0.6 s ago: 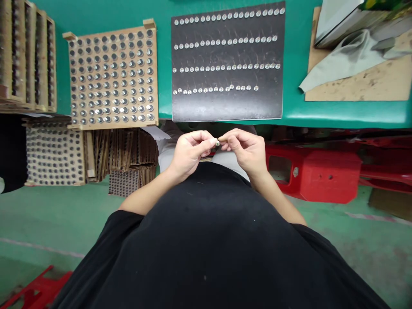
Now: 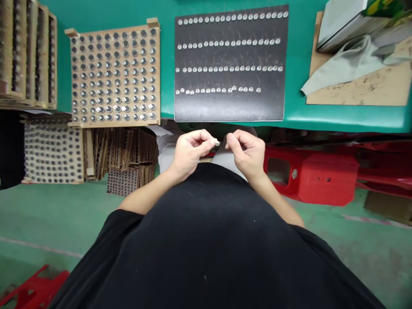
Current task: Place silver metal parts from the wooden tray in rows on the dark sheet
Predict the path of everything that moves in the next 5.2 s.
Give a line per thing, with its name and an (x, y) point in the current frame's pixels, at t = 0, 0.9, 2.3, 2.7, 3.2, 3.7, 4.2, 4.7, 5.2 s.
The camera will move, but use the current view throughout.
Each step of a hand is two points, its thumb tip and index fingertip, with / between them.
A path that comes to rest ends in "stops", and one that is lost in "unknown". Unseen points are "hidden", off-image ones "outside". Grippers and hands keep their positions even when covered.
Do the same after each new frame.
small silver disc with thin wires: (259, 90) (259, 90) (218, 133) (220, 140) (218, 140) (216, 140) (216, 141) (187, 119) (118, 52)
right hand: (226, 135)/(227, 152) (239, 134)/(234, 143) (220, 136)/(216, 135) (221, 135)/(225, 148) (218, 136)/(223, 146) (215, 144)/(222, 149) (217, 141)/(223, 150) (244, 142)/(238, 149) (243, 127)/(240, 137)

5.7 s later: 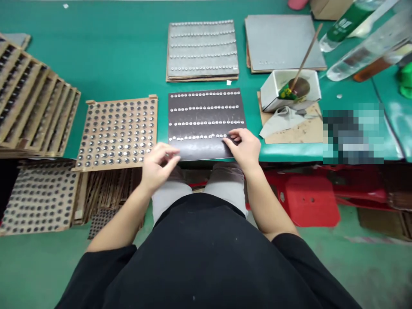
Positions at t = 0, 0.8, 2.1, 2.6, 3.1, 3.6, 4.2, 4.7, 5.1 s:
small silver disc with thin wires: (226, 136) (205, 171) (206, 181) (205, 180) (205, 182) (205, 185) (127, 134) (117, 112) hidden
left hand: (179, 158)/(180, 154) (208, 171)/(203, 178) (210, 179)/(204, 184) (209, 178)/(203, 183) (210, 180)/(201, 186) (210, 184)/(202, 189) (132, 136)/(128, 138) (119, 115)/(116, 116) (181, 161)/(180, 158)
right hand: (224, 138)/(227, 135) (206, 173)/(204, 172) (214, 164)/(218, 174) (204, 183)/(210, 186) (214, 175)/(207, 177) (207, 175)/(213, 185) (207, 176)/(205, 177) (215, 173)/(214, 183) (223, 140)/(224, 141)

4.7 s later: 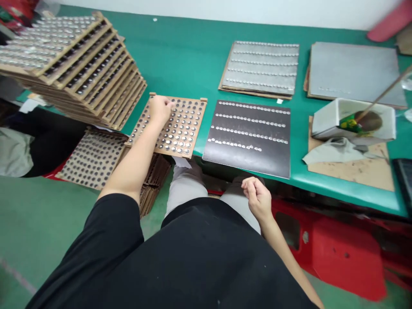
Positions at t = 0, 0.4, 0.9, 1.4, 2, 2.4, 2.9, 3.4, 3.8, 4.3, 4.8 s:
small silver disc with thin wires: (260, 149) (260, 149) (249, 170) (241, 179) (240, 184) stops
left hand: (172, 107)/(171, 107) (219, 160)/(219, 157) (240, 181)/(236, 179) (245, 180)/(235, 184) (245, 184)/(235, 187) (245, 182)/(234, 186) (244, 183)/(231, 187) (244, 182)/(234, 188) (242, 181)/(236, 187) (242, 183)/(235, 187) (245, 185)/(235, 187)
right hand: (247, 181)/(243, 191) (262, 153)/(262, 153) (250, 170)/(247, 171) (239, 182)/(238, 183) (252, 171)/(247, 181) (241, 184)/(241, 189) (240, 184)/(240, 190) (236, 185)/(235, 184) stops

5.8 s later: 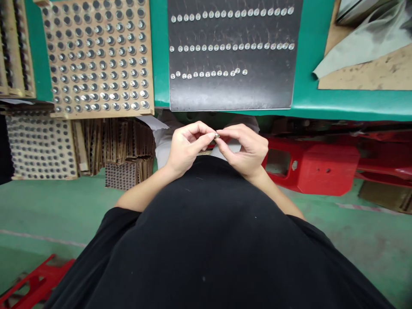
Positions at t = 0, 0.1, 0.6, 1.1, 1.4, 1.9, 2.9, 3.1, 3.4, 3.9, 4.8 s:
small silver disc with thin wires: (216, 136) (217, 136) (217, 139) (215, 140) (215, 141) (214, 141) (315, 72) (308, 75) (238, 116) (221, 126) (86, 51)
left hand: (221, 134)/(214, 140) (221, 136)/(215, 141) (222, 140)/(214, 144) (222, 139)/(213, 144) (221, 141)/(212, 145) (221, 139)/(210, 145) (215, 144)/(212, 151) (223, 140)/(218, 147) (230, 121)/(227, 125) (225, 124)/(219, 132) (92, 52)/(86, 54)
right hand: (216, 137)/(214, 137) (218, 137)/(213, 137) (217, 140)/(211, 142) (217, 141)/(211, 144) (215, 142)/(210, 143) (216, 141)/(210, 143) (314, 71)/(318, 71) (300, 80)/(302, 83) (235, 120)/(237, 122) (221, 128)/(221, 131) (224, 133)/(224, 126)

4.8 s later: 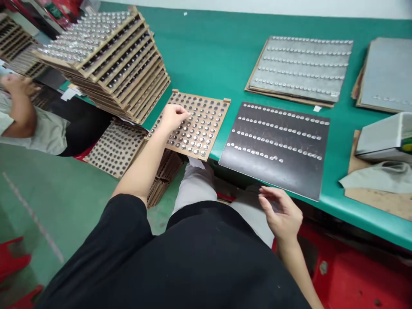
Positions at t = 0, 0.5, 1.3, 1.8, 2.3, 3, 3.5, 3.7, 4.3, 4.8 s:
small silver disc with thin wires: (281, 160) (281, 160) (257, 185) (254, 187) (254, 189) (254, 192) (253, 194) (253, 194) (252, 195) (221, 160)
left hand: (190, 116)/(188, 117) (193, 101)/(193, 106) (269, 186)/(255, 188) (266, 189)/(252, 193) (263, 191)/(251, 194) (265, 194)/(252, 197) (265, 196)/(249, 197) (267, 197)/(249, 197) (265, 196)/(248, 198) (223, 162)/(216, 161)
right hand: (259, 196)/(260, 190) (286, 185)/(278, 200) (262, 188)/(260, 189) (258, 191)/(254, 190) (262, 194)/(257, 203) (256, 196)/(258, 203) (271, 197)/(256, 195) (258, 195)/(258, 198) (261, 190)/(261, 200) (260, 201)/(253, 207)

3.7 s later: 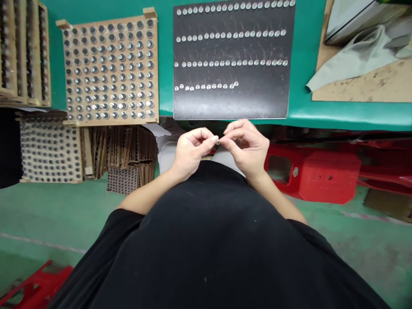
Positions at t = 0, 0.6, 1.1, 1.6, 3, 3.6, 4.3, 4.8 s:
small silver disc with thin wires: (218, 141) (218, 143) (167, 116) hidden hidden hidden hidden hidden
small silver disc with thin wires: (236, 83) (236, 83) (236, 83) (236, 83) (215, 131) (214, 139) (213, 140) (214, 143)
left hand: (226, 138)/(212, 146) (224, 138)/(212, 148) (169, 117)/(162, 120) unknown
right hand: (217, 140)/(222, 143) (222, 133)/(227, 144) (229, 145)/(224, 154) (229, 136)/(226, 148) (216, 134)/(211, 133) (219, 129)/(221, 142) (212, 142)/(219, 149) (216, 142)/(219, 144)

